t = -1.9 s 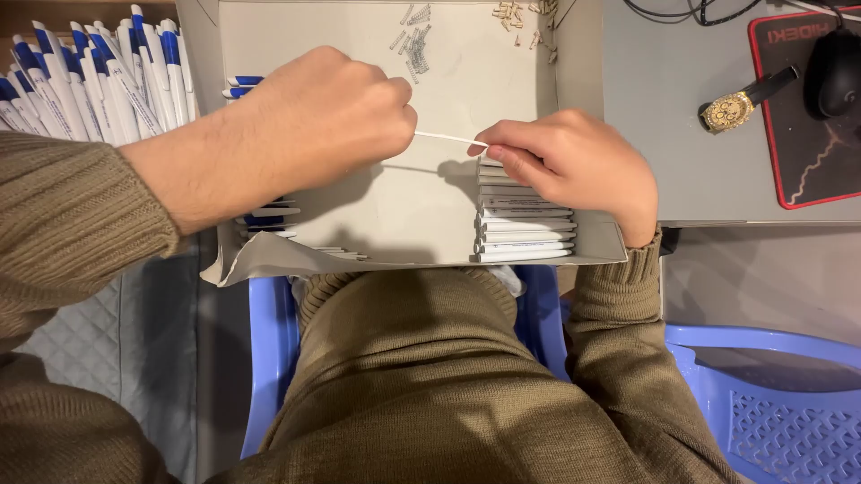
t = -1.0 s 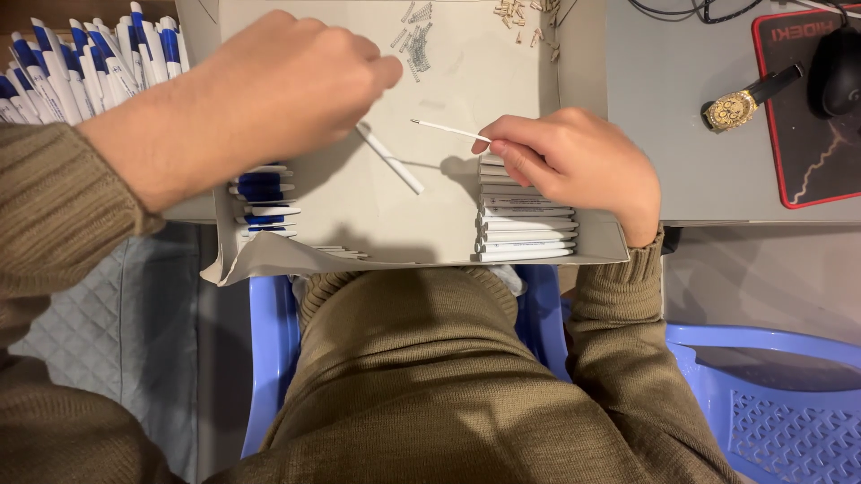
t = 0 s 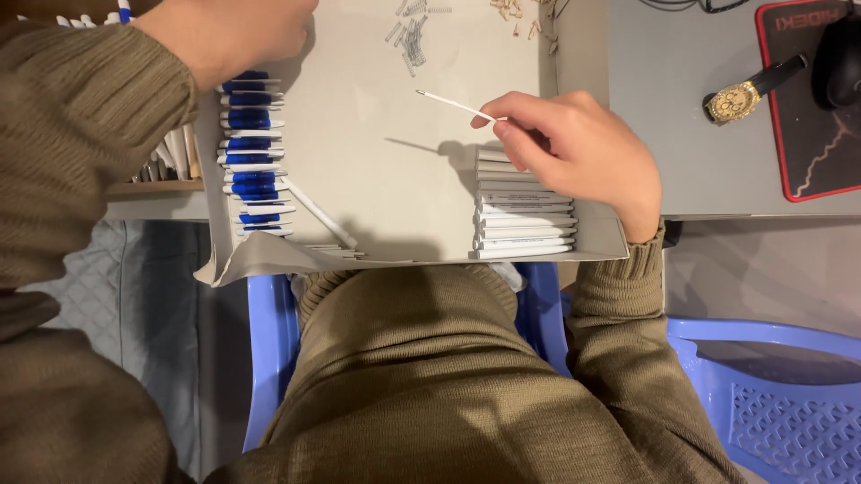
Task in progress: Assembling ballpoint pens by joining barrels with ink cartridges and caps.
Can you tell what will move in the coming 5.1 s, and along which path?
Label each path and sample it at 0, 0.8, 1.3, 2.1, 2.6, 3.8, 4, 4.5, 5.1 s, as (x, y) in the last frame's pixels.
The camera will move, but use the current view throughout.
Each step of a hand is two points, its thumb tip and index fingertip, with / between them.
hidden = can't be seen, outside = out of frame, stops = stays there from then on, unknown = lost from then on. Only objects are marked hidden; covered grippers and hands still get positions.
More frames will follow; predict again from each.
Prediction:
thin white ink cartridge: (468, 109) (463, 108) (462, 109) (467, 123) (466, 115) (464, 129) (465, 132) (467, 138) (492, 141)
white pen barrel: (320, 214) (320, 214) (320, 214) (320, 214) (320, 214) (371, 133) (371, 128) (391, 135) (428, 151)
small metal spring: hidden (411, 90) (414, 92) (428, 101) (436, 106) (433, 125) (433, 128) (433, 136) hidden
left hand: (335, 48)/(322, 51) (395, 73)/(363, 74) (394, 78)/(361, 75) (380, 81)/(388, 113) (374, 160)/(347, 151) (374, 139)/(354, 117) (374, 134)/(348, 113) (383, 137)/(346, 124) (422, 158)/(412, 137)
right hand: (503, 127)/(487, 126) (505, 128)/(487, 126) (504, 129)/(486, 127) (502, 138)/(481, 132) (500, 132)/(483, 129) (499, 138)/(476, 135) (498, 142)/(479, 140) (497, 144)/(478, 144) (492, 146)/(468, 135)

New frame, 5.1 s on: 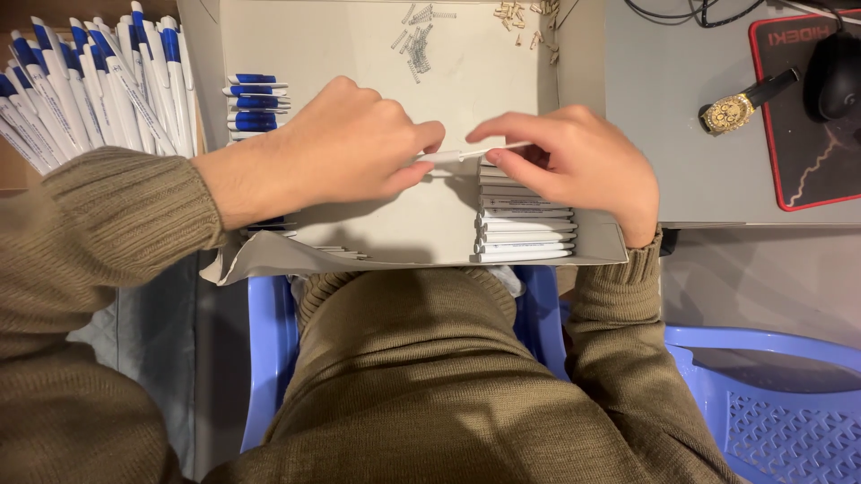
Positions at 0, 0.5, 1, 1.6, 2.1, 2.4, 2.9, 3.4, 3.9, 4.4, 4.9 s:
white pen barrel: (433, 157) (462, 152) (481, 163) (494, 147) (473, 162) (480, 171) (485, 179) (489, 181) (486, 178) stops
left hand: (426, 165)/(416, 144) (449, 158)/(452, 155) (468, 180)/(460, 170) (455, 122)/(487, 111) (481, 142)/(473, 140) (487, 131)/(481, 129) (491, 129)/(488, 113) (494, 143)/(488, 130) (456, 123)/(479, 104) (252, 60)/(258, 57) (213, 45)/(220, 78)
right hand: (496, 154)/(472, 143) (486, 169)/(475, 140) (486, 168)/(497, 177) (491, 159)/(476, 150) (492, 156)/(506, 163) (490, 159)/(491, 162) (489, 166)/(504, 170) (490, 165)/(508, 168) (489, 162)/(505, 163) stops

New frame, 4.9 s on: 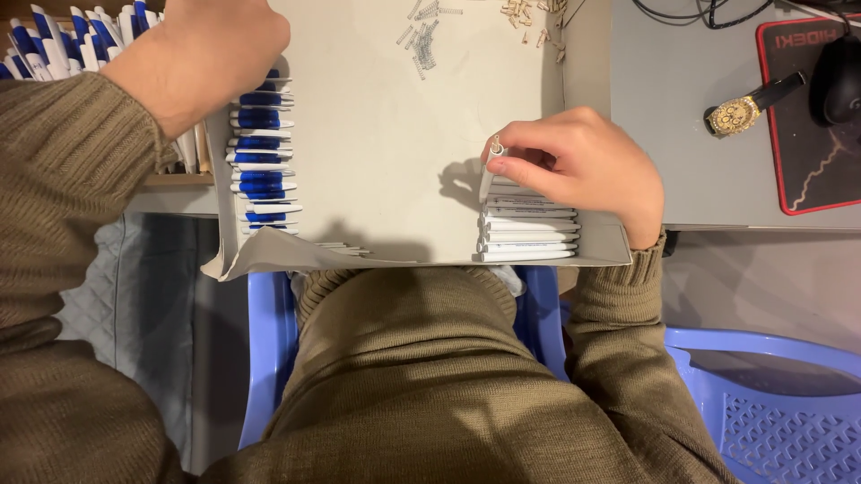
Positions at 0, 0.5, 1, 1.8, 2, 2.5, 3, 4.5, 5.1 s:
white pen barrel: (488, 179) (500, 179) (530, 170) (502, 157) (497, 157) (494, 160) (490, 163) (451, 153) (453, 152)
small beige click insert: (496, 141) (498, 135) (492, 131) (482, 152) hidden hidden hidden hidden hidden
blue pen cap with white clip: (270, 74) (300, 51) (429, 109) (456, 145) (464, 150) (469, 158) (468, 157) (362, 172) (365, 172)
left hand: (217, 38)/(225, 71) (284, 54)/(263, 54) (426, 124)/(430, 103) (447, 155)/(454, 135) (455, 157)/(462, 143) (461, 163)/(469, 156) (472, 167)/(473, 166) (383, 165)/(392, 147) (387, 168)/(403, 147)
right hand: (496, 164)/(506, 167) (498, 157)/(515, 166) (503, 151)/(513, 160) (496, 164)/(492, 163) (497, 164)/(490, 168) (498, 163)/(489, 169) (491, 172)/(492, 174) (495, 155)/(476, 145) (498, 152)/(486, 160)

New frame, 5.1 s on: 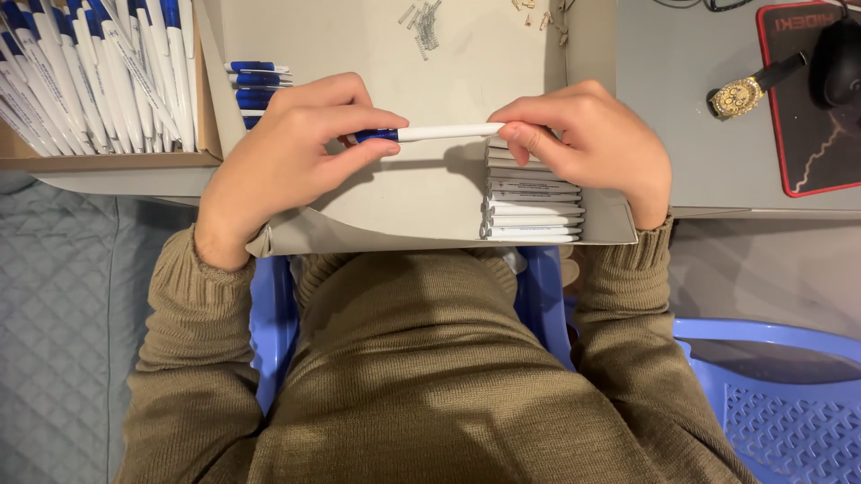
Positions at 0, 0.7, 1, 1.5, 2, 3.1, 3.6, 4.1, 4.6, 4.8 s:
right hand: (505, 131)/(492, 140) (510, 119)/(511, 139) (508, 122)/(512, 149) (497, 142)/(492, 151) (497, 141)/(511, 166) (503, 133)/(497, 149) (497, 139)/(511, 161) (499, 135)/(518, 169) (504, 135)/(493, 162) (505, 133)/(504, 168)

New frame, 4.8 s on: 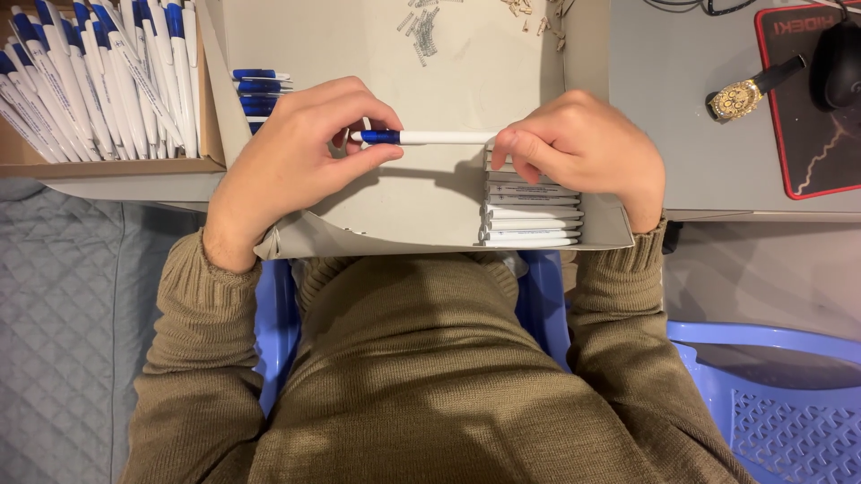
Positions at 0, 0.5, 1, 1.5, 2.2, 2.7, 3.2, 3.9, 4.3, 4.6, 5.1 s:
right hand: (501, 137)/(502, 171) (497, 142)/(526, 172) (491, 156)/(493, 150) (495, 148)/(494, 159) (502, 136)/(521, 173) (511, 136)/(512, 172) (497, 145)/(521, 171) (504, 142)/(496, 168) (503, 141)/(504, 177) (505, 140)/(532, 185) (495, 142)/(491, 146)

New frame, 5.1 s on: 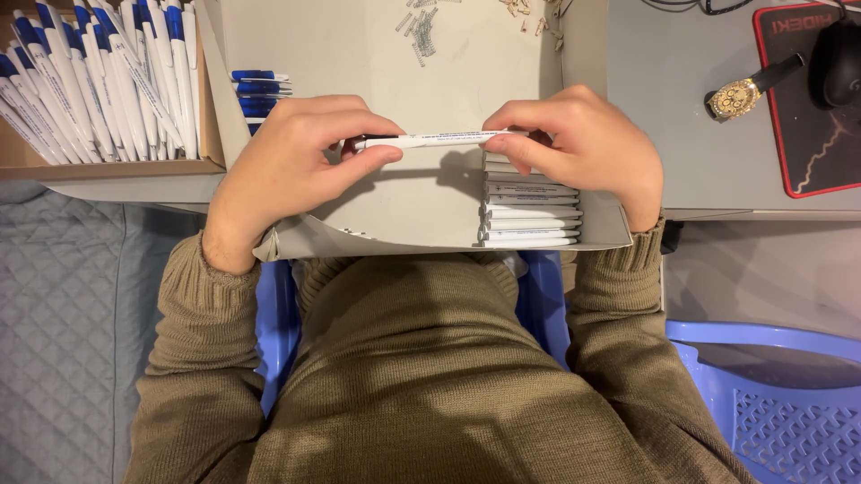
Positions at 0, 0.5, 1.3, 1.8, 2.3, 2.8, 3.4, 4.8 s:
left hand: (398, 153)/(404, 140) (395, 151)/(411, 137) (396, 153)/(410, 129) (392, 145)/(409, 129) (394, 150)/(411, 119) (394, 146)/(410, 122) (388, 138)/(406, 122) (396, 152)/(397, 124)
right hand: (493, 142)/(489, 147) (492, 153)/(487, 157) (497, 143)/(504, 173) (492, 152)/(518, 173) (497, 146)/(521, 180) (499, 141)/(503, 178) (497, 137)/(481, 145) (498, 148)/(525, 183)

